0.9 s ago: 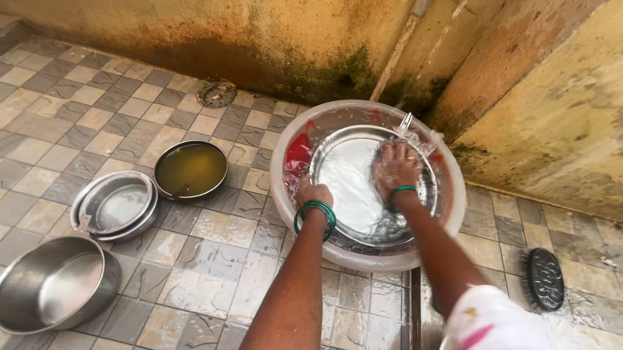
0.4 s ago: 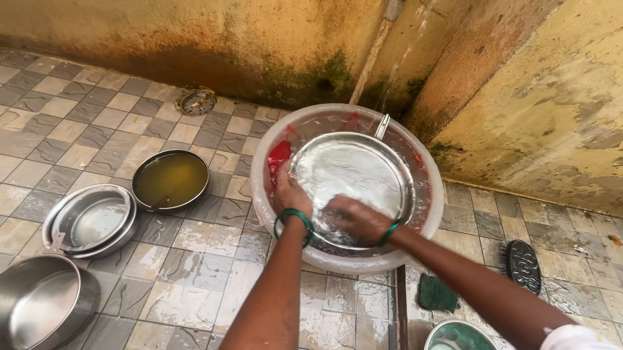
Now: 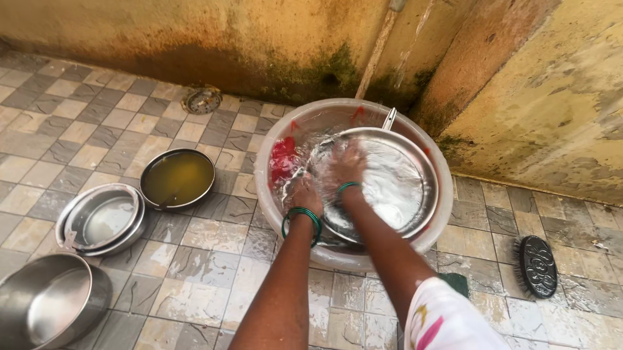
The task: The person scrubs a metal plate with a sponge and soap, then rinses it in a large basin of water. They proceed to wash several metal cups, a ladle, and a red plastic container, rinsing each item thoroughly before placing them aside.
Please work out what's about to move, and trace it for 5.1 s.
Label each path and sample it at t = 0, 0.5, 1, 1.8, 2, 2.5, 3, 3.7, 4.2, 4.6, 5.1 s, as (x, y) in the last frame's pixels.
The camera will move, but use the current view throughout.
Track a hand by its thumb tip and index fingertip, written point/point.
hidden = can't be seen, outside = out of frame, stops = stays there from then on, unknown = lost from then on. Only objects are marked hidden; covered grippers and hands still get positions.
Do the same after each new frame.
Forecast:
round steel plate: (372, 185) (340, 167) (352, 195) (372, 191) (358, 192) (343, 190) (345, 168) (334, 206) (224, 219) (29, 276) outside
left hand: (306, 177)/(301, 178) (294, 173)/(281, 166) (296, 184)/(289, 163) (313, 202)/(303, 196) (306, 191)/(295, 184) (291, 153)/(291, 146) (328, 113)/(322, 110) (257, 183)/(298, 165) (57, 206)/(140, 169) outside outside
right hand: (328, 180)/(337, 160) (335, 220)/(328, 207) (374, 198)/(370, 182) (358, 221)/(366, 217) (345, 237)/(353, 228) (338, 215)/(348, 237) (366, 219)/(373, 206) (387, 141)/(372, 138) (311, 167)/(280, 148) (174, 231)/(130, 224) (123, 150)/(70, 138)

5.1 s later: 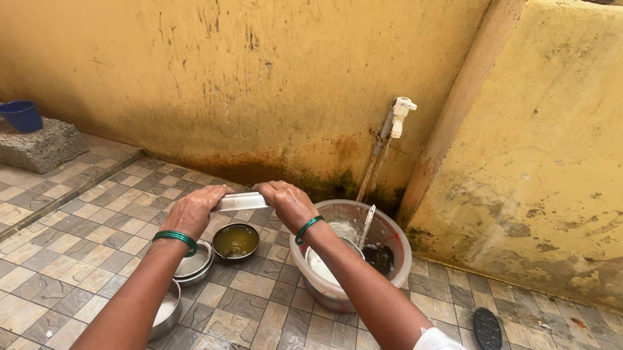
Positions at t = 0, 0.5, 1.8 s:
round steel plate: (240, 202) (226, 233) outside
left hand: (214, 204)/(230, 197) (195, 223)/(209, 220) outside
right hand: (271, 201)/(260, 197) (252, 215)/(242, 214) outside

